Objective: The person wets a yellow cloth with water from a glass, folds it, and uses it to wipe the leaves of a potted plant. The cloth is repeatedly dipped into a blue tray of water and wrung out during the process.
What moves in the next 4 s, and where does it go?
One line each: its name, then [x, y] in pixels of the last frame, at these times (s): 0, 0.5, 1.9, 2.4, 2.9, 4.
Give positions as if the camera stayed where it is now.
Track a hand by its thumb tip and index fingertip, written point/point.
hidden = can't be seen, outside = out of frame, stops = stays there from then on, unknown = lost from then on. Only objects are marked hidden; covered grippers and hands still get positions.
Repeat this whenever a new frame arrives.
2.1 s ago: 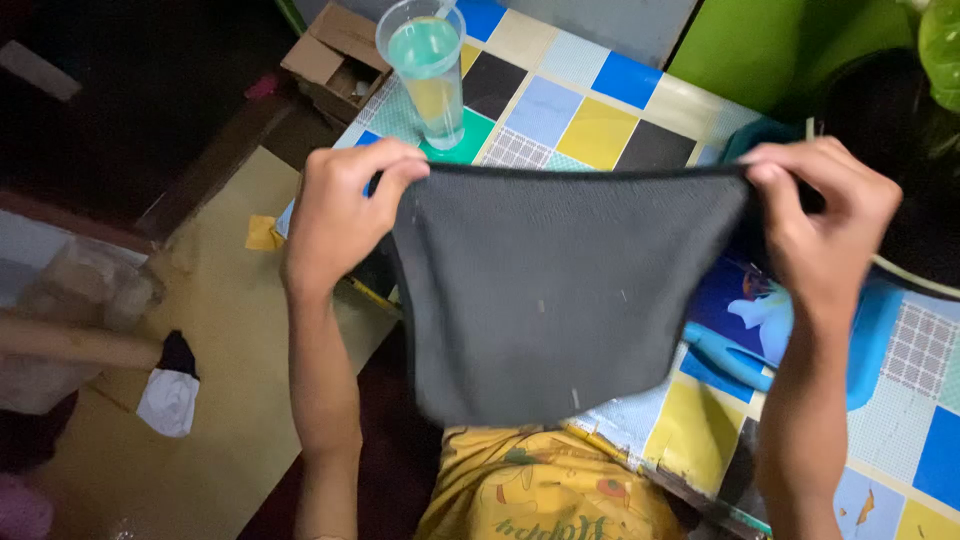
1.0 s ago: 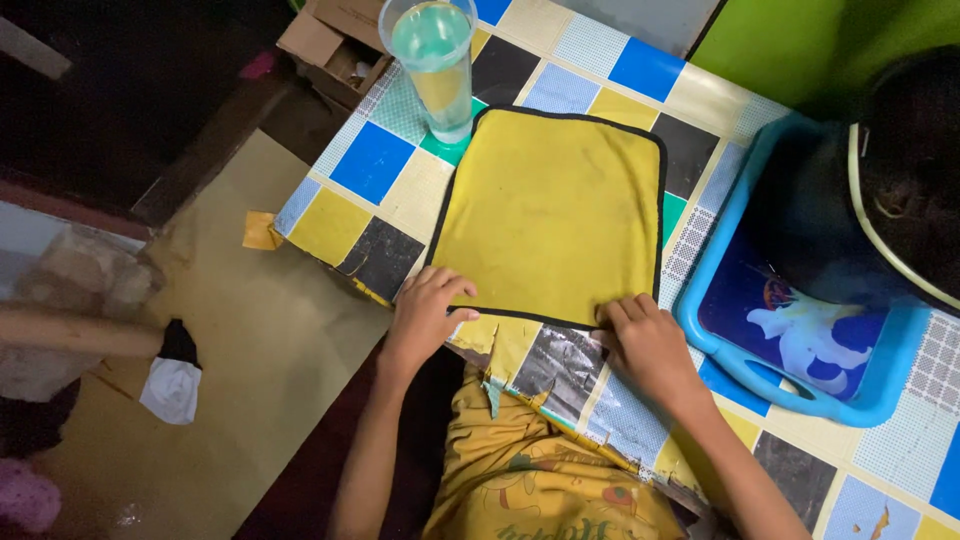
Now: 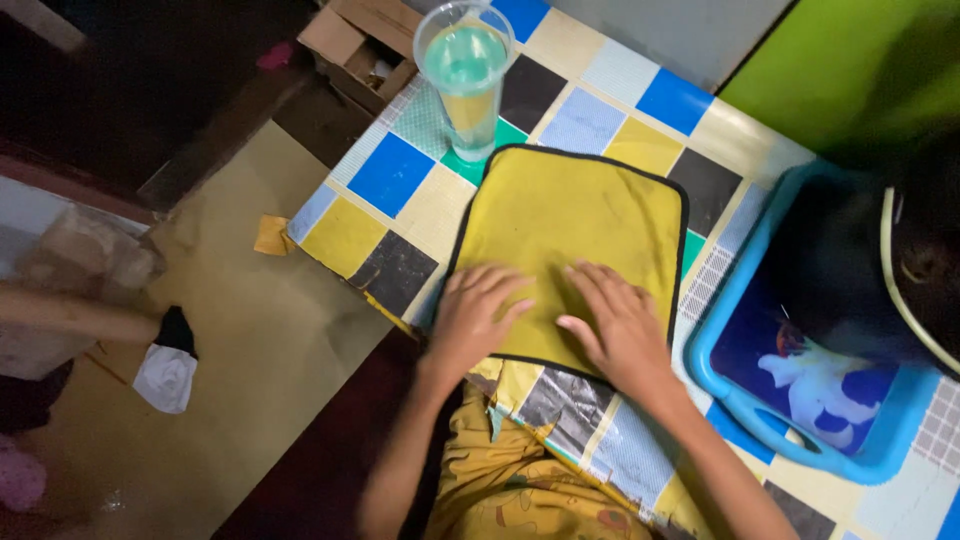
yellow and dark grey cloth with black trim: [570, 258] [549, 242] stops
left hand: [530, 304]/[529, 281] [544, 270]/[548, 235] [577, 259]/[577, 223] [576, 329]/[590, 293] [507, 203]/[525, 190] [558, 313]/[562, 274]
right hand: [558, 321]/[565, 267] [542, 285]/[545, 238] [578, 190]/[569, 204] [420, 43]/[435, 35] [473, 83]/[463, 82] [451, 63]/[460, 63]

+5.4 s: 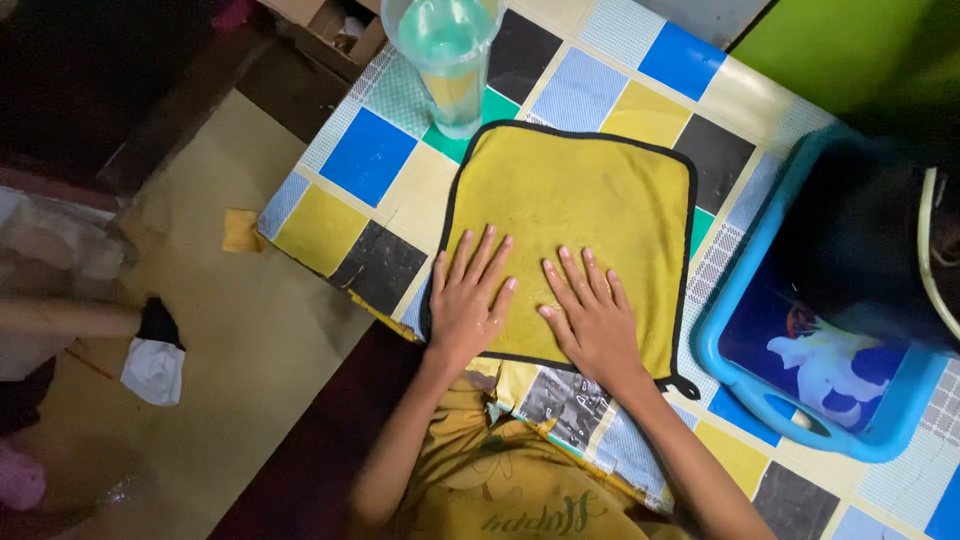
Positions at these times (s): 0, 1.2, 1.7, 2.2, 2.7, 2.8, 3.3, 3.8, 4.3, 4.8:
yellow and dark grey cloth with black trim: [566, 251] [566, 251] [566, 251] [566, 251] [566, 251] [566, 251] [566, 286] [569, 294] [564, 286] [555, 286]
left hand: [512, 278]/[512, 236] [575, 321]/[560, 253] [539, 286]/[544, 246] [531, 323]/[540, 283] [524, 222]/[517, 179] [523, 224]/[517, 182] [520, 254]/[515, 211] [530, 214]/[522, 166] [527, 203]/[527, 160] [481, 156]/[479, 153]
right hand: [545, 310]/[543, 263] [542, 352]/[540, 316] [546, 299]/[544, 255] [564, 350]/[557, 306] [571, 250]/[579, 204] [571, 252]/[579, 207] [588, 289]/[596, 243] [606, 230]/[635, 182] [603, 219]/[627, 175] [663, 181]/[673, 177]

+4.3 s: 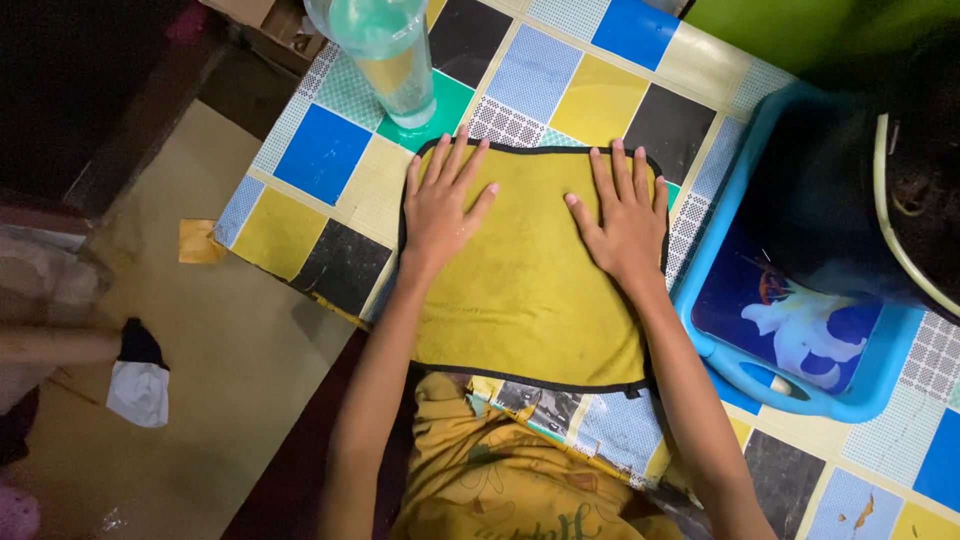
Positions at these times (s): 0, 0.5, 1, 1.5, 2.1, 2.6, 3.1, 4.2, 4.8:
yellow and dark grey cloth with black trim: [533, 267] [525, 267] [543, 271] [533, 304] [533, 311] [536, 298] [533, 293] [539, 297] [543, 293]
left hand: [494, 187]/[488, 142] [442, 143]/[439, 140] [415, 112]/[426, 111] [426, 360]/[427, 357] [390, 309]/[400, 307] [414, 367]/[425, 363] [414, 351]/[413, 354] [507, 281]/[499, 237] [413, 248]/[409, 240]
right hand: [570, 197]/[592, 150] [629, 152]/[638, 147] [714, 138]/[729, 132] [626, 358]/[633, 360] [672, 281]/[662, 284] [646, 355]/[640, 344] [655, 371]/[647, 356] [521, 300]/[544, 232] [667, 242]/[663, 223]

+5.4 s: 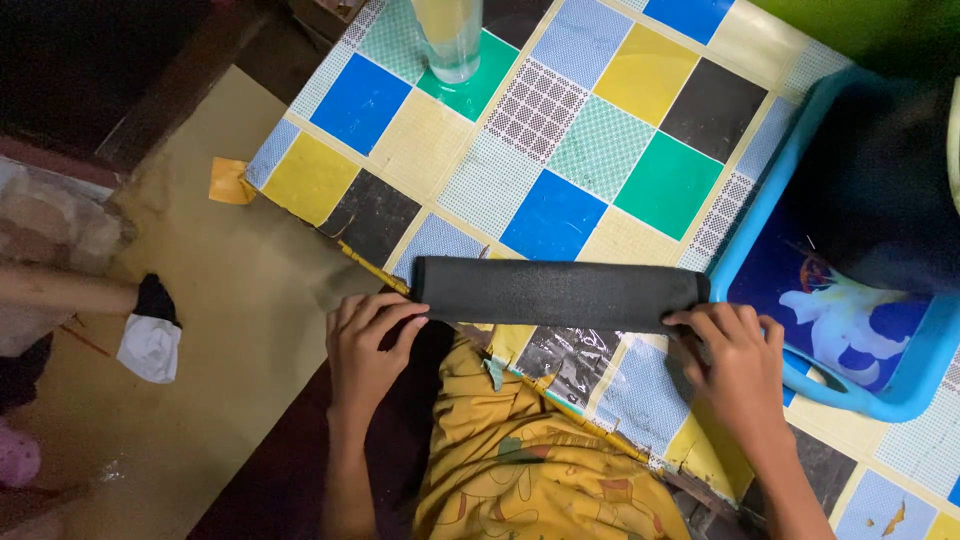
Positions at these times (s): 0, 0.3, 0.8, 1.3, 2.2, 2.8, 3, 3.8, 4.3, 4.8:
yellow and dark grey cloth with black trim: [558, 294] [557, 281] [556, 286] [554, 294] [550, 259] [567, 256] [566, 260] [620, 273] [673, 296] [683, 298]
left hand: [420, 325]/[421, 308] [406, 253]/[408, 245] [411, 312]/[413, 305] [421, 329]/[418, 313] [517, 266]/[524, 229] [526, 255]/[516, 219] [602, 276]/[595, 220] [731, 281]/[721, 272] [811, 336]/[780, 285] [777, 332]/[749, 267]
right hand: [683, 353]/[677, 320] [720, 266]/[713, 251] [698, 316]/[690, 297] [666, 351]/[684, 318] [552, 274]/[562, 218] [688, 256]/[713, 192] [676, 278]/[695, 235] [779, 288]/[802, 232] [905, 284]/[866, 263] [851, 237]/[824, 290]

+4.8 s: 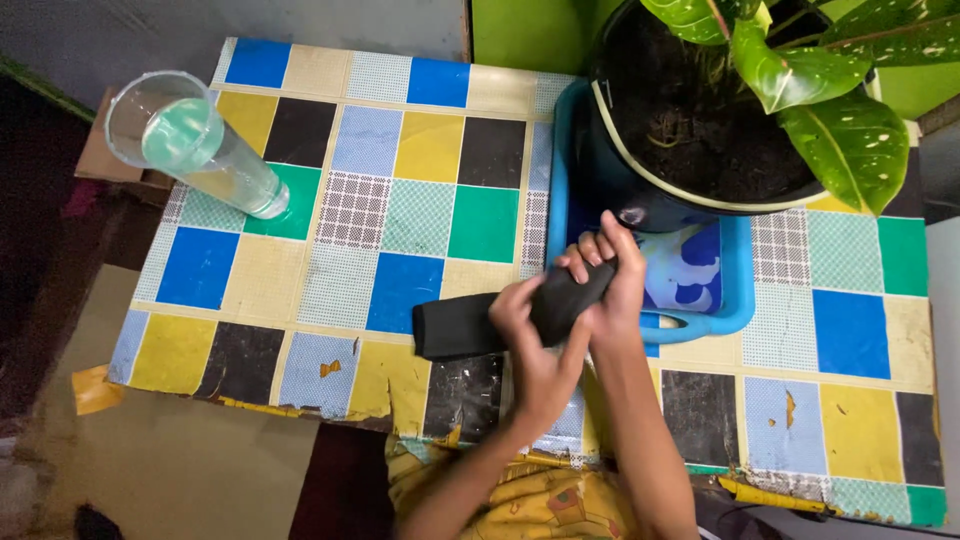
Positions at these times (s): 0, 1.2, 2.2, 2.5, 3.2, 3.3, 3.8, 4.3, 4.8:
yellow and dark grey cloth with black trim: [518, 315] [577, 262] [600, 193] [613, 199] [602, 209] [600, 208] [592, 245] [603, 257] [575, 251]
left hand: [590, 311]/[542, 272] [581, 207]/[564, 244] [719, 207]/[678, 224] [731, 216]/[692, 233] [697, 222]/[668, 239] [694, 225]/[667, 241] [598, 251]/[545, 202] [481, 208]/[513, 243] [541, 198]/[545, 206]
right hand: [613, 213]/[619, 259] [663, 223]/[664, 261] [601, 278]/[620, 227] [614, 249]/[637, 204] [622, 246]/[636, 244] [624, 245]/[634, 249] [649, 262]/[656, 258] [652, 277]/[656, 265] [622, 268]/[623, 238]

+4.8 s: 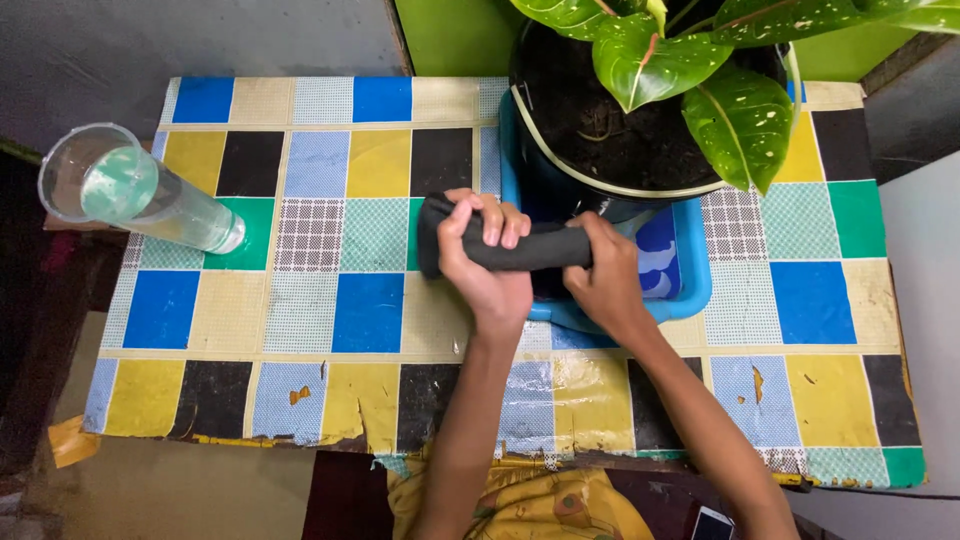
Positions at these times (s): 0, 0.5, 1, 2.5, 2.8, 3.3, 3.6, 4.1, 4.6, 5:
yellow and dark grey cloth with black trim: [513, 247] [511, 231] [508, 213] [487, 186] [488, 198] [511, 200] [524, 191] [524, 180] [524, 165] [516, 148]
left hand: [463, 202]/[469, 208] [520, 190]/[510, 189] [553, 175]/[542, 168] [576, 219]/[493, 94] [579, 229]/[489, 115] [618, 226]/[530, 107] [639, 226]/[548, 91] [646, 223]/[551, 84] [653, 214]/[553, 64] [640, 188]/[546, 45]
right hand: [570, 256]/[564, 227] [553, 250]/[560, 256] [536, 250]/[554, 214] [562, 246]/[567, 209] [555, 250]/[559, 239] [536, 262]/[545, 225] [573, 236]/[588, 241] [552, 233]/[571, 212] [552, 221]/[578, 193] [546, 203]/[567, 168]

